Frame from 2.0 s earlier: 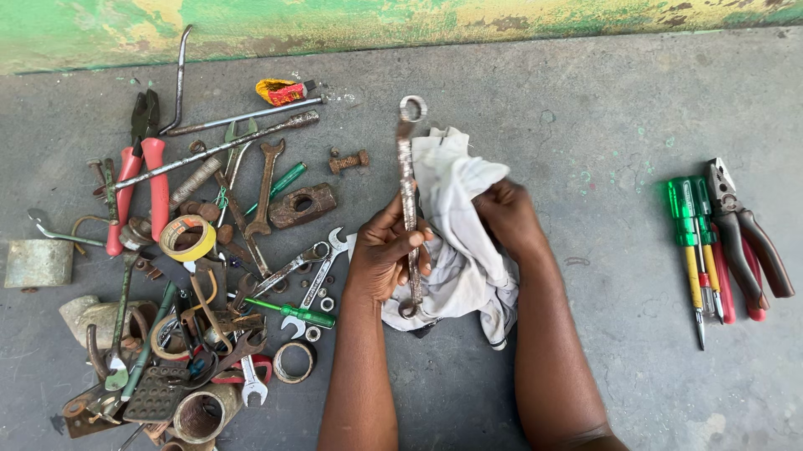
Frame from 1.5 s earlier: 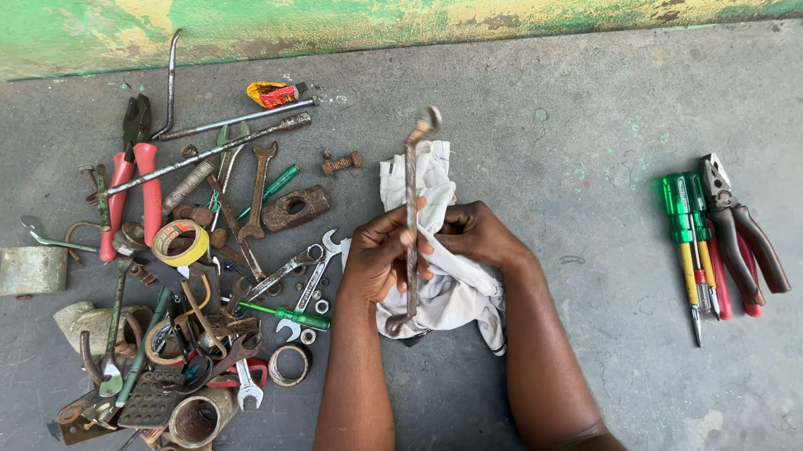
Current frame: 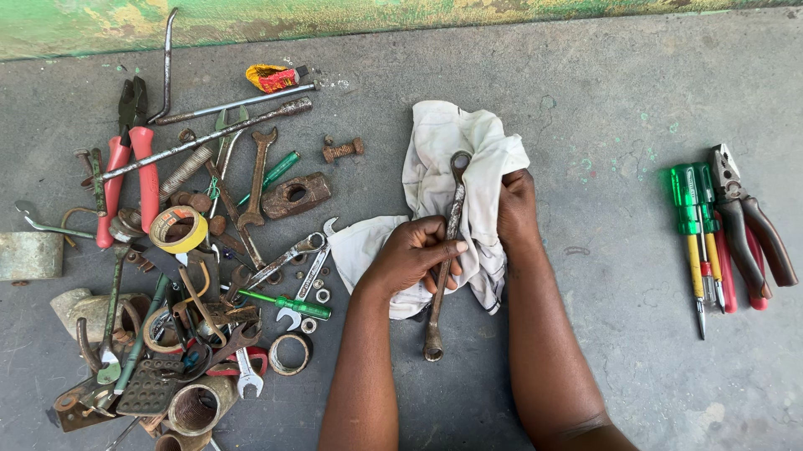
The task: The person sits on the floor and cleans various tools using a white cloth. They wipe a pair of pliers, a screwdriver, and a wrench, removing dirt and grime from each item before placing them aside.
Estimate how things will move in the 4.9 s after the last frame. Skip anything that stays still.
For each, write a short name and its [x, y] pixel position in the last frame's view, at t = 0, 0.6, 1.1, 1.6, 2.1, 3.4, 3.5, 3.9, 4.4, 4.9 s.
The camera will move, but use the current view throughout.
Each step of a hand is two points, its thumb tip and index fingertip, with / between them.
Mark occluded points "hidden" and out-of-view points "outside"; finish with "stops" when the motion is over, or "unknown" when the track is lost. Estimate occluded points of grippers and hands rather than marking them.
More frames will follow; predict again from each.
long rusty ring wrench: [447, 254] [438, 265] [377, 192] [364, 190] [363, 192] [389, 187] [387, 185] [389, 197] [389, 168] [353, 174]
white cloth: [452, 207] [453, 204] [451, 218] [443, 220] [442, 222] [434, 236] [432, 232] [429, 233] [444, 222] [431, 225]
left hand: [463, 243]/[452, 252] [466, 237]/[449, 252] [368, 211]/[391, 181] [355, 191]/[379, 180] [355, 190]/[380, 182] [585, 344]/[582, 358] [601, 361]/[597, 373] [583, 371]/[582, 369] [380, 188]/[394, 184] [347, 174]/[357, 154]
right hand: [479, 175]/[478, 165] [488, 165]/[485, 153] [467, 183]/[465, 168] [464, 189]/[458, 175] [456, 193]/[453, 177] [470, 173]/[475, 162] [468, 170]/[467, 161] [464, 175]/[458, 169] [474, 171]/[472, 157] [444, 201]/[442, 185]

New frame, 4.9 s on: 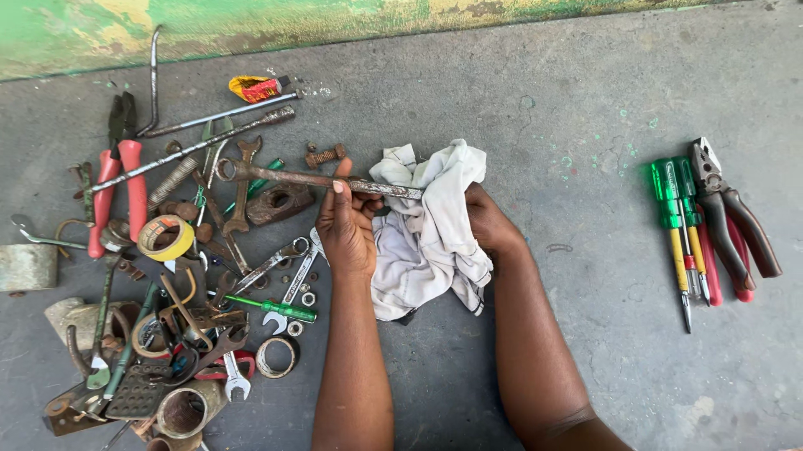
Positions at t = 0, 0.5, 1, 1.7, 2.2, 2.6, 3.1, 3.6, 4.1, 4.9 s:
long rusty ring wrench: [349, 184] [352, 180] [369, 187] [342, 182] [364, 154] [403, 120] [439, 134] [462, 130] [502, 159] [433, 177]
white cloth: [429, 232] [438, 230] [436, 229] [450, 234] [443, 239] [444, 227] [426, 231] [427, 230] [426, 231] [442, 219]
left hand: [340, 185]/[350, 164] [358, 185]/[369, 164] [386, 190]/[394, 172] [342, 187]/[369, 167] [417, 193]/[402, 159] [379, 195]/[403, 168] [387, 196]/[371, 154] [388, 185]/[383, 167] [385, 183]/[403, 179] [321, 187]/[345, 188]
right hand: [440, 207]/[439, 191] [447, 191]/[445, 177] [461, 189]/[467, 178] [462, 195]/[462, 174] [445, 200]/[451, 173] [433, 195]/[445, 161] [423, 212]/[430, 180] [432, 200]/[439, 176] [426, 210]/[438, 182] [486, 168]/[486, 154]

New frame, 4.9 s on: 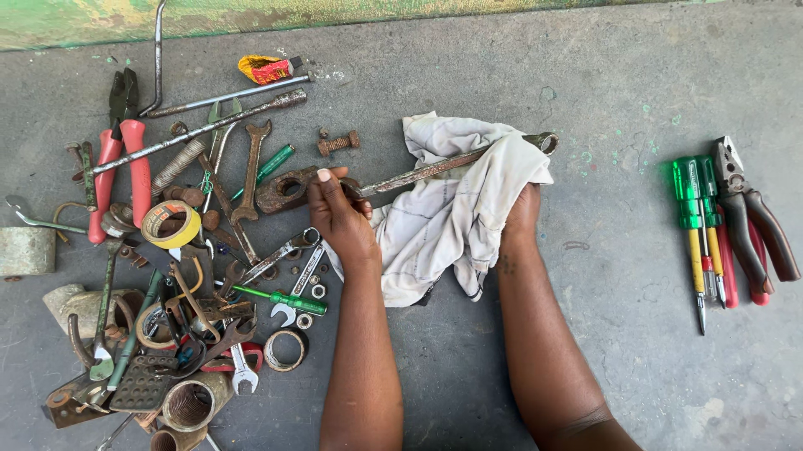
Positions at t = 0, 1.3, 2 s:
long rusty ring wrench: [439, 168] [398, 178] [376, 188]
white cloth: [445, 210] [436, 220] [434, 225]
left hand: [322, 175]/[346, 177] [261, 194]/[301, 196] [413, 183]/[409, 173]
right hand: [494, 159]/[493, 144] [471, 161]/[483, 147] [448, 174]/[453, 161]

